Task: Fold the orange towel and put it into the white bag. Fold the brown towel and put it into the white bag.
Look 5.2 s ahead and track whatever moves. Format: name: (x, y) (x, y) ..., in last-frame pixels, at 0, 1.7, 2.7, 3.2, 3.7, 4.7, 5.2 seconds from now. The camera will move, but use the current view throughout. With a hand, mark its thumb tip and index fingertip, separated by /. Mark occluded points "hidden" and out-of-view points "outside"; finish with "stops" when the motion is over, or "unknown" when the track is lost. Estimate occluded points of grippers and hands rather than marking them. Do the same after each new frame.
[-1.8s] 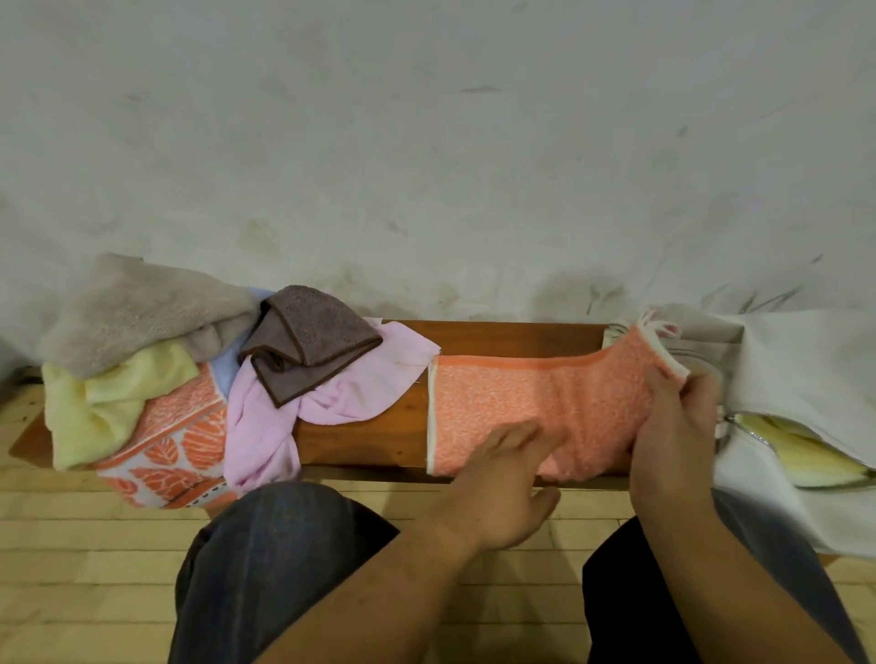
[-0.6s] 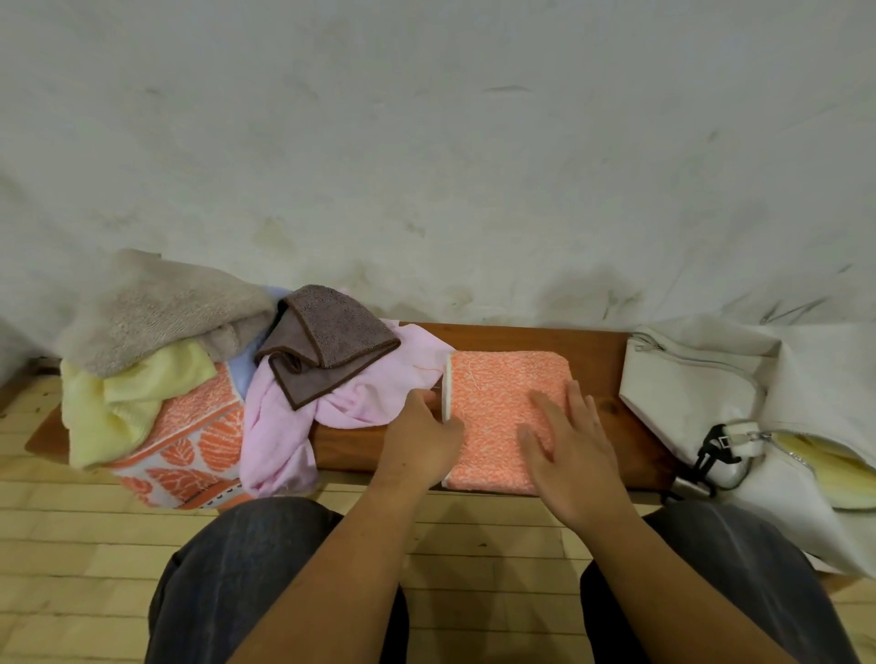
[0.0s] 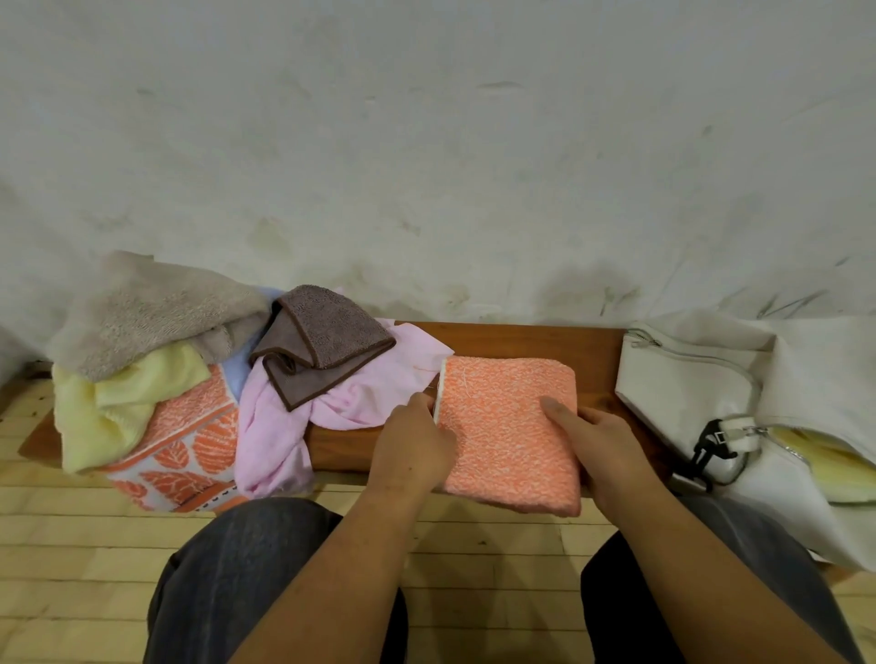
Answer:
orange speckled towel: (508, 433) hidden hidden hidden (730, 430) (816, 438) (816, 438)
white zippered bag: (776, 411) outside outside outside outside (840, 425) (840, 425)
left hand: (450, 422)/(437, 404) (864, 461)/(854, 439) (834, 389)/outside unknown

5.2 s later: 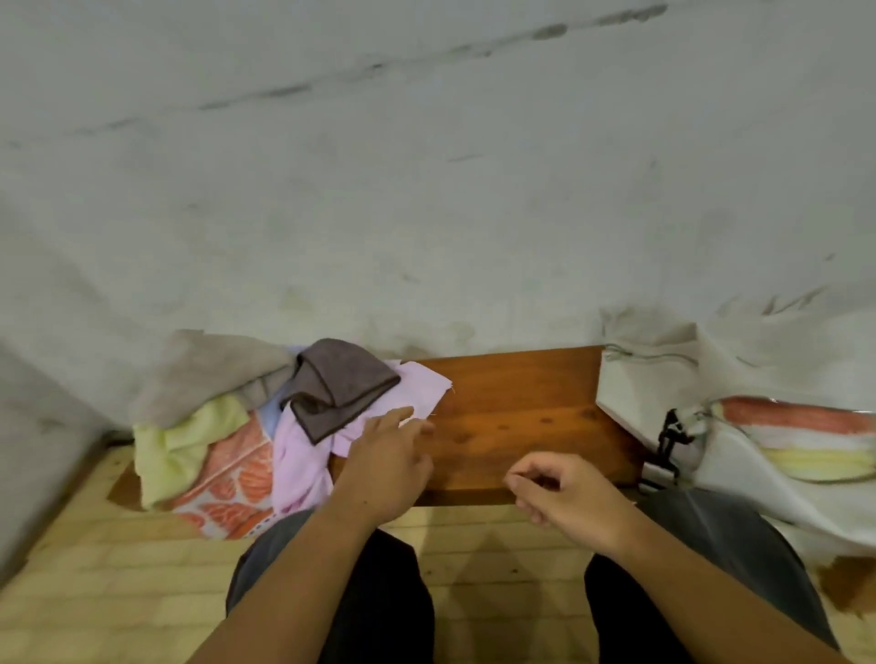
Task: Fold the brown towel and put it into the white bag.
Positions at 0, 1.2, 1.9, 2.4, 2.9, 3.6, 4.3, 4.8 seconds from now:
brown towel: (337, 385) (368, 390) (504, 435) (517, 467) (529, 472) (500, 420) (488, 425) (498, 474)
left hand: (426, 453)/(435, 424) (447, 422)/(460, 391) (455, 433)/(463, 385) (438, 471)/(458, 446) (410, 404)/(426, 405) (366, 338)/(379, 339) (380, 483)/(388, 478) (385, 480)/(394, 487)
right hand: (510, 479)/(504, 489) (489, 465)/(494, 426) (544, 425)/(522, 428) (573, 403)/(548, 436) (630, 399)/(618, 424) (606, 325)/(605, 340) (591, 471)/(577, 463) (597, 473)/(619, 506)

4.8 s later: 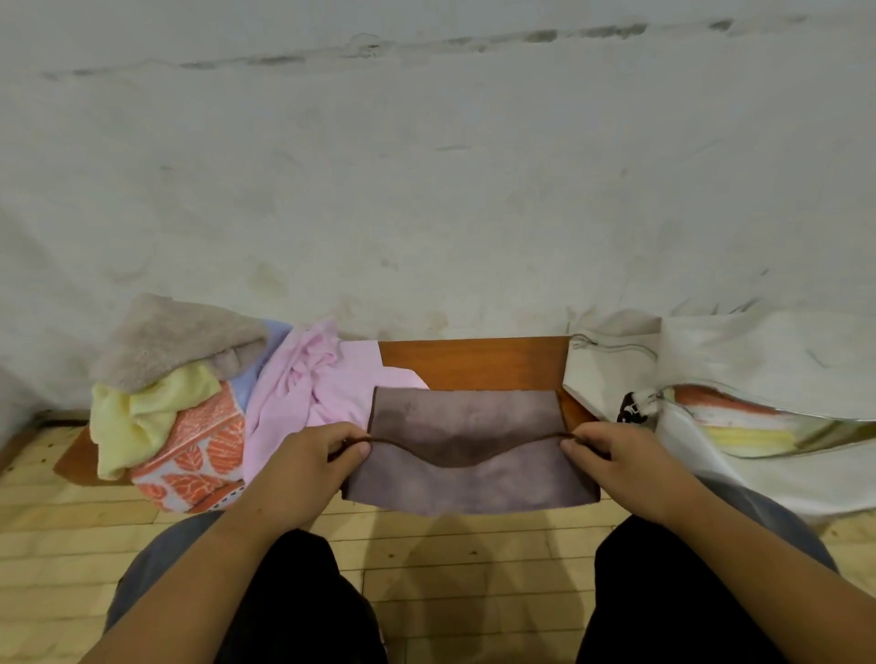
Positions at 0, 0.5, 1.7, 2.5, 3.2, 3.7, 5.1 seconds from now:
brown towel: (469, 452) (470, 455) (466, 425) (468, 408) (462, 408) (480, 392) (431, 395)
left hand: (366, 447)/(375, 453) (386, 409)/(388, 408) (374, 364)/(373, 368) (428, 438)/(432, 434) (478, 507)/(486, 431) (481, 446)/(477, 408) (398, 390)/(405, 370)
right hand: (565, 443)/(585, 471) (556, 434)/(555, 433) (569, 393)/(565, 390) (556, 421)/(579, 445) (532, 413)/(542, 416) (554, 371)/(561, 371) (429, 422)/(427, 394)

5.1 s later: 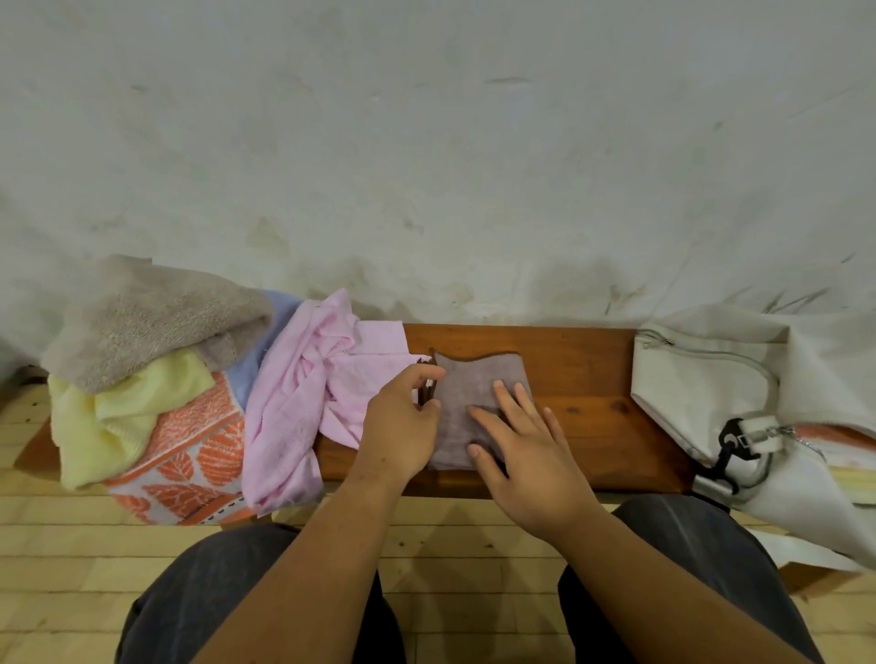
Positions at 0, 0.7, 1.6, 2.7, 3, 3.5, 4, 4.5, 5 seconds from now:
brown towel: (475, 404) (474, 409) (547, 425) outside outside outside (863, 422) (796, 410) (785, 433)
white zippered bag: (783, 413) (783, 413) (783, 413) outside outside outside outside outside outside
left hand: (434, 395)/(443, 370) (426, 409)/(423, 371) (496, 432)/(503, 383) (864, 413)/outside outside outside (867, 382)/outside (868, 381)/outside (866, 399)/outside
right hand: (473, 440)/(468, 400) (512, 399)/(542, 373) (578, 421)/(574, 418) outside outside outside outside/(870, 345) (847, 336)/(820, 335) (815, 372)/(783, 338)

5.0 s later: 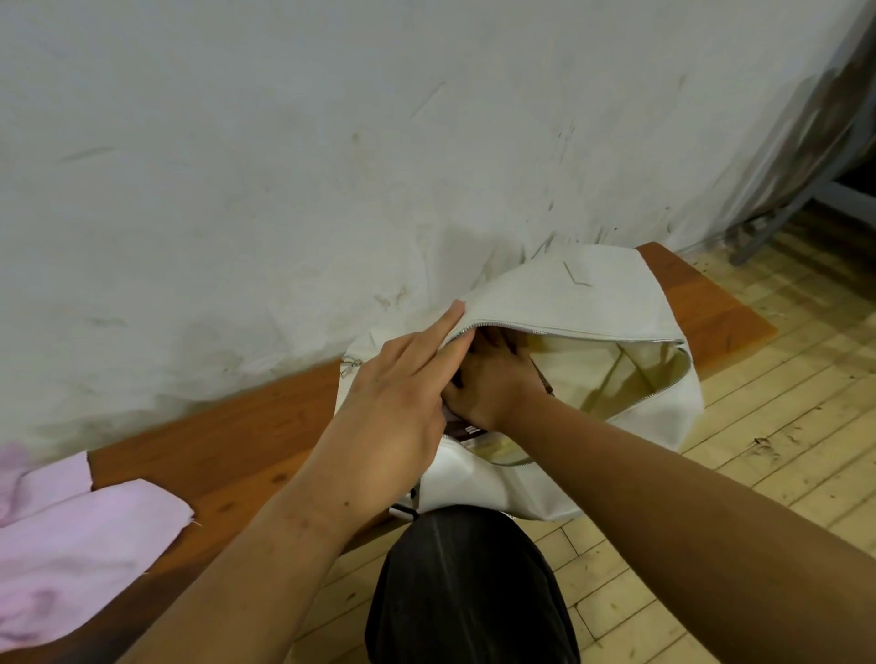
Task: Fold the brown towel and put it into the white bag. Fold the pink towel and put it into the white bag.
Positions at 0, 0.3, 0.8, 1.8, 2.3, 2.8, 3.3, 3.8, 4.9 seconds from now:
brown towel: (465, 418) (458, 413) (499, 384) (488, 413) stops
pink towel: (68, 550) (68, 550) (68, 550) (68, 550) (65, 539) (166, 495) (218, 479) (230, 479) (188, 537)
white zippered bag: (547, 363) (543, 368) (546, 379) (303, 520) stops
left hand: (432, 402)/(471, 320) (426, 408)/(466, 334) (434, 415)/(467, 343) (130, 605)/(152, 556) (75, 651)/(82, 592) (119, 592)/(133, 538) outside (156, 559)/(153, 559) outside/(12, 602)
right hand: (436, 370)/(439, 331) (436, 384)/(439, 349) (462, 430)/(439, 396) (205, 573)/(192, 571) (150, 637)/(144, 582) (205, 578)/(205, 580) (225, 524)/(235, 529) (154, 646)/outside outside/(145, 610)

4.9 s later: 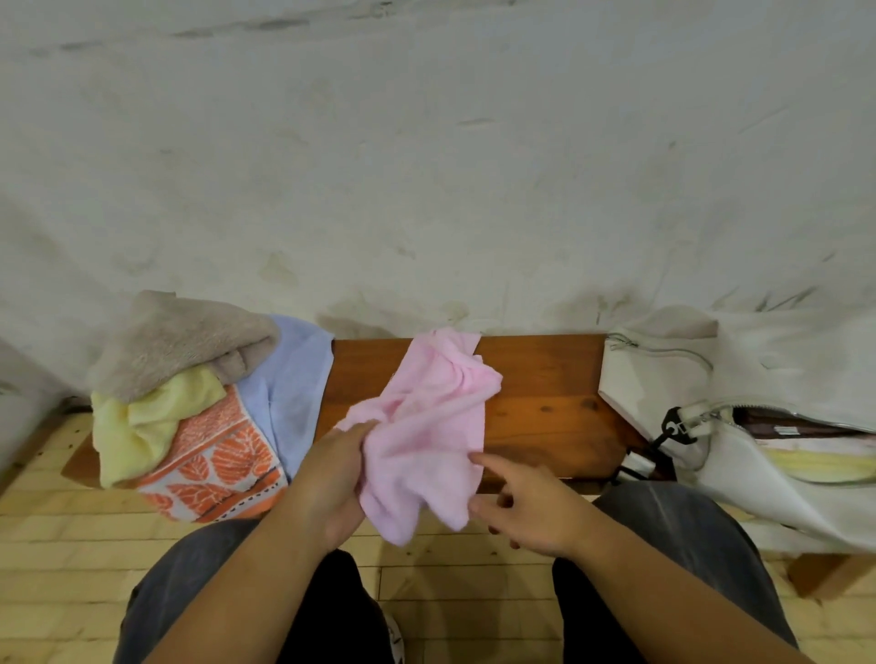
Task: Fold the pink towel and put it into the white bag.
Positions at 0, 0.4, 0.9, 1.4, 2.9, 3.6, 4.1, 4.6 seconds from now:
pink towel: (427, 431) (429, 427) (434, 430) (450, 431) (443, 197) (446, 399) (457, 449) (463, 451)
left hand: (382, 421)/(406, 406) (406, 433)/(422, 413) (411, 443)/(384, 445) (475, 507)/(453, 474) (340, 195)/(352, 121) (336, 416)/(359, 380) (403, 464)/(391, 435) (375, 441)/(374, 464)
right hand: (467, 500)/(460, 456) (467, 499)/(454, 451) (517, 430)/(516, 444) (494, 460)/(500, 459) (607, 192)/(586, 174) (567, 379)/(537, 372) (587, 437)/(554, 444) (562, 428)/(551, 431)

